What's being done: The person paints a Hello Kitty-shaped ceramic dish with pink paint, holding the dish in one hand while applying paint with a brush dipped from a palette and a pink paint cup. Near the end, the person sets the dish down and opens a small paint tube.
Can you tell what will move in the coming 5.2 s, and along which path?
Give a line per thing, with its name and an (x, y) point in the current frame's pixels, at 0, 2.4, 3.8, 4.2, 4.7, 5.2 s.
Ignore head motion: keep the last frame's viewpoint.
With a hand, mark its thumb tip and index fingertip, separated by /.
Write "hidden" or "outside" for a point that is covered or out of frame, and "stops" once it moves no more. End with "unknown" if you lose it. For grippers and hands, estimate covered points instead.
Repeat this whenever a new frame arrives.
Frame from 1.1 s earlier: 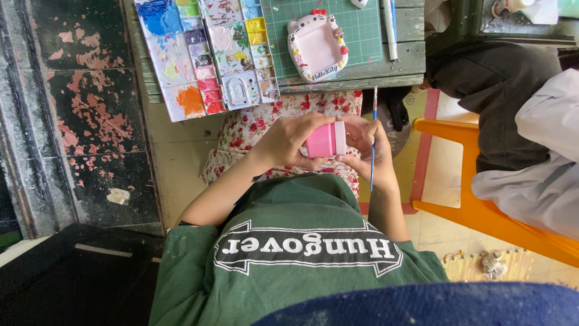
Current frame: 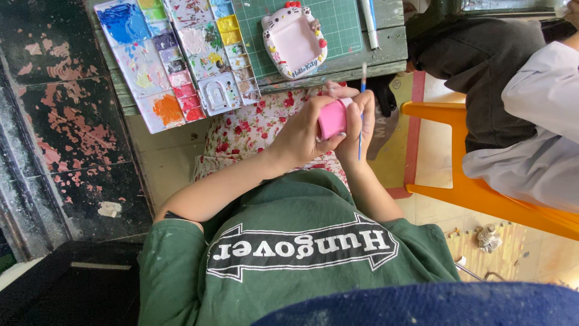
pink paint jar: (334, 119) outside outside stops
blue paintbrush: (362, 109) (392, 47) (366, 45) stops
left hand: (341, 138)/(329, 104) outside outside (256, 2)/outside outside outside
right hand: (350, 105)/(354, 110) (390, 34)/(384, 30) (357, 39)/(355, 33) stops

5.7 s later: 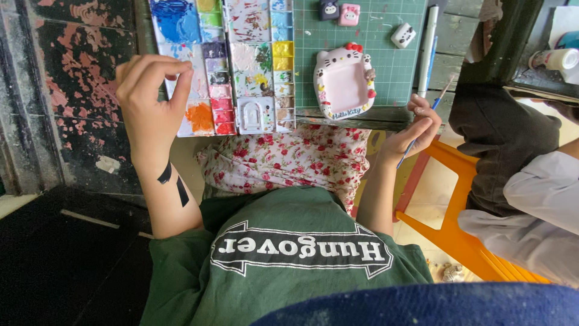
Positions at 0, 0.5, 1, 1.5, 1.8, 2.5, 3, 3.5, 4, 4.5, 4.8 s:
blue paintbrush: (425, 121) (404, 113) (370, 113) (367, 114) (378, 123) (399, 127) (416, 156) (404, 143) (406, 150) (377, 132) (386, 127)
Hello Kitty ceramic dish: (344, 82) (344, 82) (341, 85) (339, 88) (349, 92) (380, 93) stops
left hand: (187, 74)/(183, 76) (198, 78)/(186, 85) (213, 73)/(205, 71) (222, 82)/(213, 74) (216, 84)/(205, 72) (225, 88)/(215, 80) (226, 88)/(217, 93) (204, 80)/(189, 89) (251, 95)/(241, 95) (332, 135)/(339, 121) (334, 135)/(337, 125)
right hand: (427, 118)/(422, 107) (380, 106)/(398, 98) (310, 115)/(366, 101) (310, 110)/(360, 105) (322, 115)/(369, 114) (342, 112)/(402, 111) (391, 138)/(409, 146) (391, 125)/(394, 140) (392, 135)/(396, 146) (333, 121)/(367, 128) (336, 123)/(373, 126)

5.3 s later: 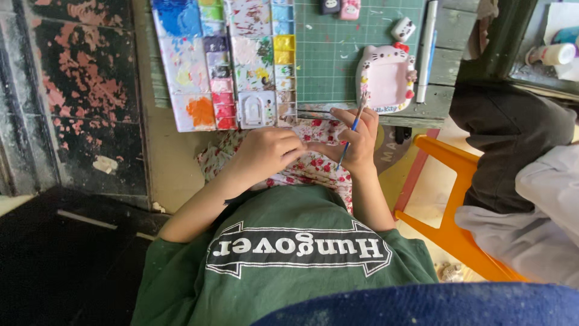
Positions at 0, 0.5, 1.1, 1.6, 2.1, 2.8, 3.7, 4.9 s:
blue paintbrush: (353, 129) (351, 129) (405, 137) (423, 147) (422, 135) (350, 115) (364, 123) hidden
pink and blue character figurine with brown hat: hidden hidden hidden hidden outside (313, 75) (283, 77) (121, 100)
left hand: (302, 154)/(298, 149) (303, 145)/(298, 144) (259, 49)/(249, 55) unknown
right hand: (306, 145)/(343, 135) (304, 150)/(342, 131) (393, 124)/(399, 136) (409, 130)/(416, 141) (398, 132)/(414, 129) (317, 123)/(339, 118) (356, 120)/(354, 108) unknown

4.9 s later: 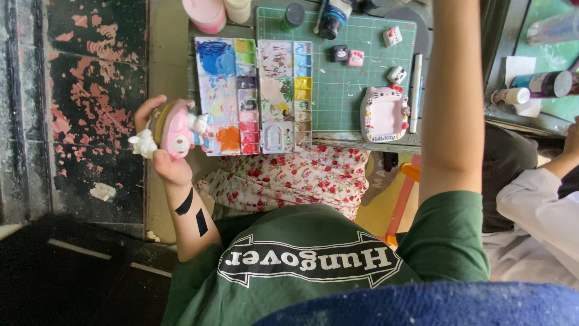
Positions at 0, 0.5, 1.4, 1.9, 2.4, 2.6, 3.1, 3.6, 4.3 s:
pink and blue character figurine with brown hat: (174, 129) (136, 139) (297, 118) (312, 125) (312, 127) (304, 127) (293, 131) (275, 134) (279, 135)
left hand: (155, 148)/(164, 100) (116, 154)/(121, 114) (309, 139)/(290, 83) (329, 144)/(316, 91) (329, 137)/(326, 93) (318, 134)/(318, 93) (308, 142)/(305, 101) (281, 149)/(284, 102) (288, 151)/(287, 105)

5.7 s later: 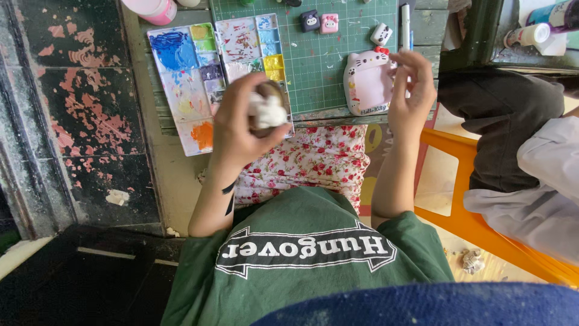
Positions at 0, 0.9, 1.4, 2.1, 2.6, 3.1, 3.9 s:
pink and blue character figurine with brown hat: (267, 110) (315, 89) (309, 89) stops
teal acrylic paint tube: hidden hidden hidden (350, 152) (344, 153) (321, 164) (311, 122)
black paint tube cap: hidden hidden hidden (306, 169) (307, 173) (285, 183) (240, 155)
left hand: (285, 123)/(259, 80) (327, 120)/(331, 54) unknown
right hand: (403, 68)/(402, 55) (426, 54)/(430, 46) (436, 99)/(440, 92) (368, 150)/(348, 136) (374, 140)/(352, 145) (307, 177)/(308, 158) (292, 128)/(299, 125)

